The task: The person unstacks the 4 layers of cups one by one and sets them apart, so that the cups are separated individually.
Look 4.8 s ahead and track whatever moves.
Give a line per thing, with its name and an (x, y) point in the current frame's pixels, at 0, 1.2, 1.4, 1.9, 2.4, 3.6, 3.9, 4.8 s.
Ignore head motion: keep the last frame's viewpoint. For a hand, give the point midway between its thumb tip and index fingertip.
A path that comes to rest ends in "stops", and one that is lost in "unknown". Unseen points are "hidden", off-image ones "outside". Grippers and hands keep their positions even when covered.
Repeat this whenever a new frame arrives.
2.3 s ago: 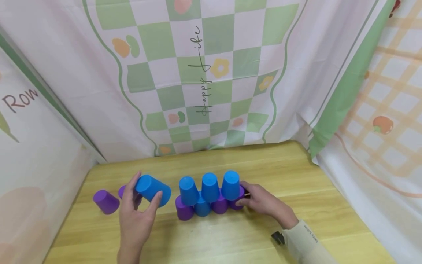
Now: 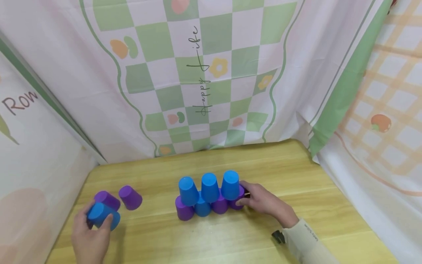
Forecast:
left hand: (110, 209) (107, 212) (107, 213) (107, 215) (108, 216) (103, 214) (99, 211) (115, 200)

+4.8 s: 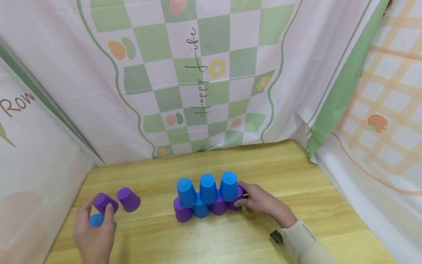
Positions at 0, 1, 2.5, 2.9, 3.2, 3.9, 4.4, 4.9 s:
blue plastic cup: (187, 192) (187, 192) (187, 192) (187, 192) (187, 192) (184, 191) (181, 191) (177, 192)
left hand: (113, 202) (161, 190) (194, 184) (196, 185) (197, 186) (194, 185) (191, 186) (187, 186)

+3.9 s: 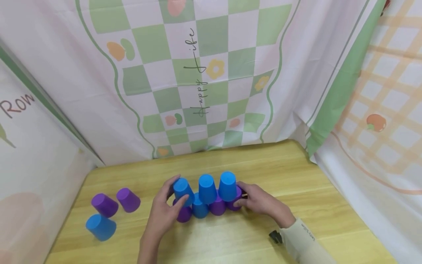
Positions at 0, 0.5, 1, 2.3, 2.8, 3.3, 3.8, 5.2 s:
blue plastic cup: (183, 191) (180, 191) (177, 192) (162, 195) (155, 196) (150, 199) (145, 203) (132, 216)
left hand: (193, 185) (190, 186) (186, 186) (170, 189) (162, 191) (157, 193) (153, 196) (140, 209)

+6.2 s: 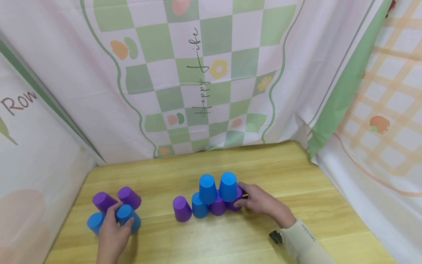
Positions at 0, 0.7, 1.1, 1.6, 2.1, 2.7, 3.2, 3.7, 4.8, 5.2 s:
left hand: (135, 210) (135, 210) (136, 209) (135, 207) (132, 201) (153, 188) (193, 181) (213, 178) (217, 181) (212, 180)

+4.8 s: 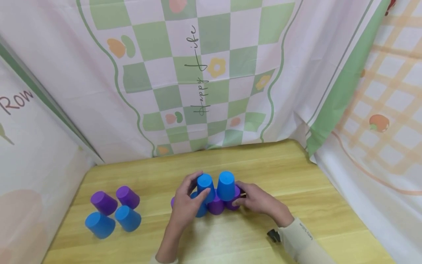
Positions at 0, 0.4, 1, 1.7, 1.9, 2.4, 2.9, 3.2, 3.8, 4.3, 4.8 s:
blue plastic cup: (206, 188) (201, 186) (188, 184) (178, 185) (175, 185) (169, 185) (163, 184) (160, 185) (156, 186) (155, 189) (155, 190)
left hand: (216, 180) (210, 178) (196, 177) (185, 178) (182, 178) (175, 177) (168, 177) (165, 177) (162, 180) (162, 182) (162, 184)

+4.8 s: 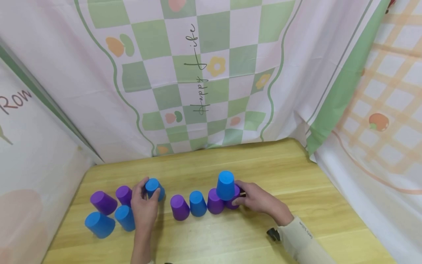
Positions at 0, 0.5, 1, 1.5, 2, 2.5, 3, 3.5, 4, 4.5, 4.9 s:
left hand: (162, 184) (159, 186) (157, 187) (155, 187) (154, 188) (153, 186) (154, 183) (161, 176) (180, 173) (202, 169) (225, 173)

